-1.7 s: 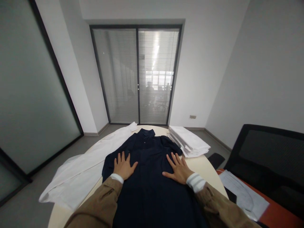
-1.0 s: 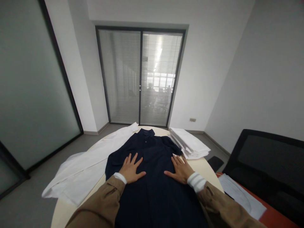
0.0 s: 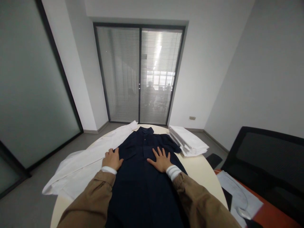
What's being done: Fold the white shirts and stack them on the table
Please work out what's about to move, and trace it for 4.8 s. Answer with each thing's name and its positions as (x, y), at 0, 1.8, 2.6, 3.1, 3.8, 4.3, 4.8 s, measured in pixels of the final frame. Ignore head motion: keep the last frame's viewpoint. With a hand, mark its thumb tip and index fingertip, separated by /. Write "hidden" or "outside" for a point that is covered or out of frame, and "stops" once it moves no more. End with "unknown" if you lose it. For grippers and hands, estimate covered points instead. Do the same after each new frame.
left hand: (121, 158)/(118, 148) (121, 151)/(117, 152) (122, 180)/(130, 158) (108, 165)/(103, 162) (131, 158)/(131, 152) (115, 135)/(115, 137) unknown

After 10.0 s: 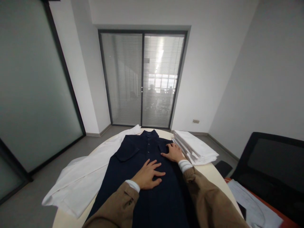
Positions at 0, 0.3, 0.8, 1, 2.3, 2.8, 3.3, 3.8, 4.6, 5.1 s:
navy short-sleeved shirt: (145, 177) (145, 176) (145, 177) (145, 176) (145, 172) (147, 175) (149, 182) (151, 183) (148, 182) (148, 180)
right hand: (163, 153)/(167, 146) (165, 151)/(167, 151) (163, 153)/(165, 151) (166, 149)/(167, 149) (172, 146)/(171, 141) (166, 162)/(169, 154) (184, 165)/(184, 163) (199, 202)/(208, 207) (159, 154)/(164, 150) (159, 159)/(162, 152)

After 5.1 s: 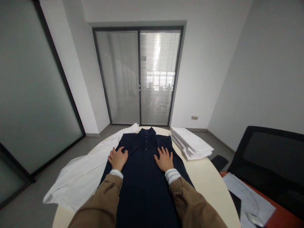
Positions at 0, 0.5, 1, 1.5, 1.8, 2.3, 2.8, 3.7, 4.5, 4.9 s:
navy short-sleeved shirt: (145, 175) (145, 174) (151, 175) stops
left hand: (126, 151)/(124, 148) (120, 150)/(123, 147) (136, 150)/(139, 149) (138, 161)/(138, 155) (140, 161)/(139, 158) (129, 177)/(129, 172) (144, 174)/(140, 153) (128, 156)/(127, 153) (130, 161)/(131, 155) (134, 163)/(136, 159)

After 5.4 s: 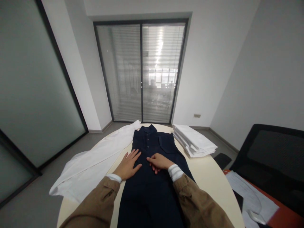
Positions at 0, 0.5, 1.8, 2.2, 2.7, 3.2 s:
left hand: (141, 165)/(142, 153) (144, 174)/(145, 158) (157, 198)/(161, 174) (152, 164)/(151, 152) stops
right hand: (144, 159)/(150, 168) (143, 149)/(147, 153) unknown

